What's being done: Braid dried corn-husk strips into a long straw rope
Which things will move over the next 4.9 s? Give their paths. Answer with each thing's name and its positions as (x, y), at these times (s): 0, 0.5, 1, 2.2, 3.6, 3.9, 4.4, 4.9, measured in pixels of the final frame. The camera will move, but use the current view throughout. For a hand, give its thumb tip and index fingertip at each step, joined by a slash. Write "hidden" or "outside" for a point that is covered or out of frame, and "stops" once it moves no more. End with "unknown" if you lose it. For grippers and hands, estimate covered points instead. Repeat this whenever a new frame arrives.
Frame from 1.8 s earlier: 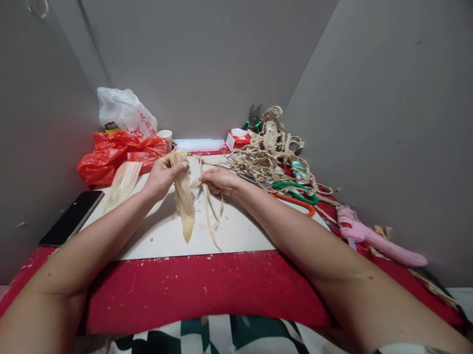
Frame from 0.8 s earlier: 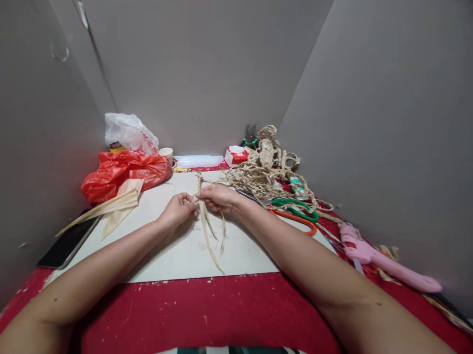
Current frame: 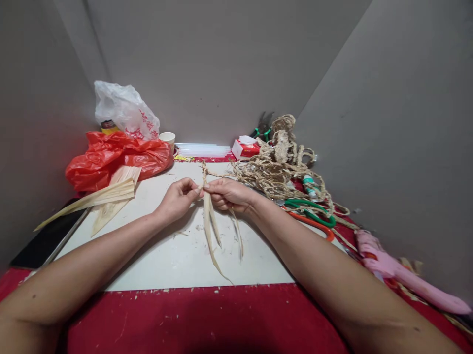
braided corn-husk rope with loose strands: (205, 192) (202, 189) (199, 190) (209, 200) (204, 199) stops
left hand: (202, 190)/(199, 194) (200, 193)/(196, 194) (194, 193)/(193, 200) (207, 202)/(206, 200) (202, 198)/(201, 202) (201, 199)/(199, 203) (204, 201)/(203, 206) (205, 204)/(200, 208)
right hand: (203, 187)/(204, 195) (201, 185)/(207, 197) (195, 190)/(206, 199) (199, 192)/(203, 192) (201, 191)/(200, 180) (204, 199)/(202, 188) (205, 203)/(212, 209) unknown

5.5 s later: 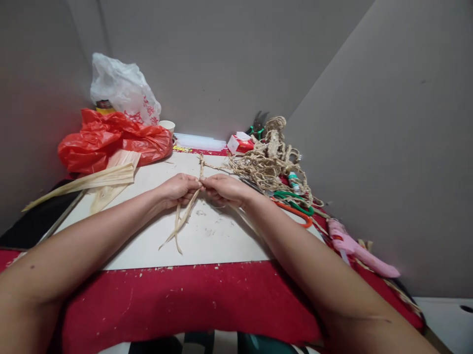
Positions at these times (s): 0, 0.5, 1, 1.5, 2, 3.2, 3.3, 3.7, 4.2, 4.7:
left hand: (206, 188)/(202, 192) (196, 188)/(196, 196) (206, 212)/(203, 214) (204, 188)/(203, 194) (204, 189)/(198, 196) (206, 190)/(203, 195) (207, 190)/(206, 197) (200, 192)/(200, 199) (210, 221)/(204, 225) (203, 192)/(204, 198)
right hand: (195, 180)/(204, 192) (200, 188)/(207, 192) (200, 191)/(206, 193) (202, 189)/(204, 192) (205, 191)/(205, 199) (199, 183)/(206, 196) (198, 185)/(206, 198) (201, 189)/(207, 195) stops

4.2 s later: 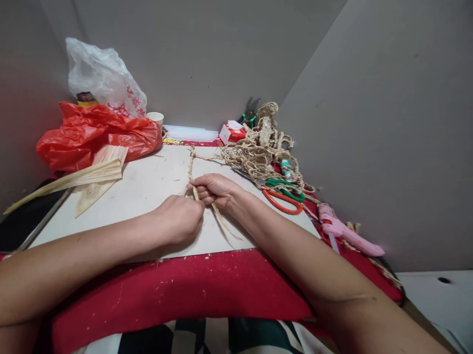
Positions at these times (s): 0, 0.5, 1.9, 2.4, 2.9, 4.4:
left hand: (199, 213)/(195, 217) (192, 185)/(193, 190) (197, 183)/(191, 186) (195, 186)/(193, 190) (192, 207)/(190, 211) (189, 188)/(187, 194)
right hand: (191, 186)/(194, 187) (193, 184)/(195, 188) (200, 162)/(205, 174) (191, 181)/(204, 187) (187, 187)/(197, 188) (203, 186)/(201, 195)

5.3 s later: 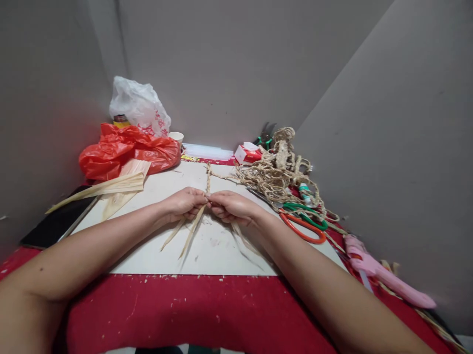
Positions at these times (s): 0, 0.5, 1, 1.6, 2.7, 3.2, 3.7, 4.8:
long tapered dried corn husk: (103, 188) (103, 188) (103, 188) (103, 188) (103, 188) (103, 188) (103, 188) (182, 230)
left hand: (211, 202)/(208, 207) (202, 204)/(197, 212) (210, 208)/(206, 214) (208, 202)/(204, 210) (212, 203)/(208, 207) (200, 204)/(198, 213) (209, 242)/(205, 247) (187, 199)/(185, 191)

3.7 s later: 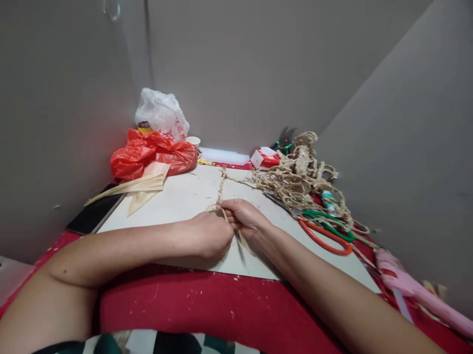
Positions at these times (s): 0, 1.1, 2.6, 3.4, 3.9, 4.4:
braided corn-husk rope with loose strands: (220, 197) (228, 195) (229, 193) (227, 195) (226, 196) (231, 195)
long tapered dried corn husk: (132, 186) (205, 229) (212, 234) (140, 189) (129, 196) (120, 202)
left hand: (227, 241)/(223, 245) (207, 198)/(205, 191) (224, 207)/(216, 204) (163, 144)/(156, 147) (145, 161)/(146, 151) (230, 206)/(220, 207)
right hand: (218, 205)/(222, 211) (222, 198)/(219, 203) (219, 201)/(230, 206) (221, 203)/(227, 208) (222, 202)/(229, 207) (223, 199)/(234, 203)

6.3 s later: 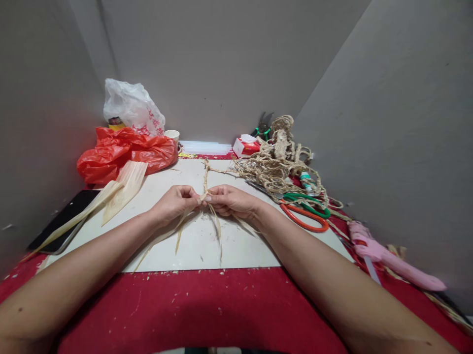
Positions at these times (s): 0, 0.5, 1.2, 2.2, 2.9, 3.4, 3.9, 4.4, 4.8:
right hand: (205, 201)/(210, 205) (205, 200)/(210, 205) (204, 201)/(210, 206) (202, 202)/(212, 201) (203, 200)/(214, 199) (204, 201)/(213, 202) (210, 196)/(213, 196) (209, 221)/(217, 232) (216, 200)/(219, 206)

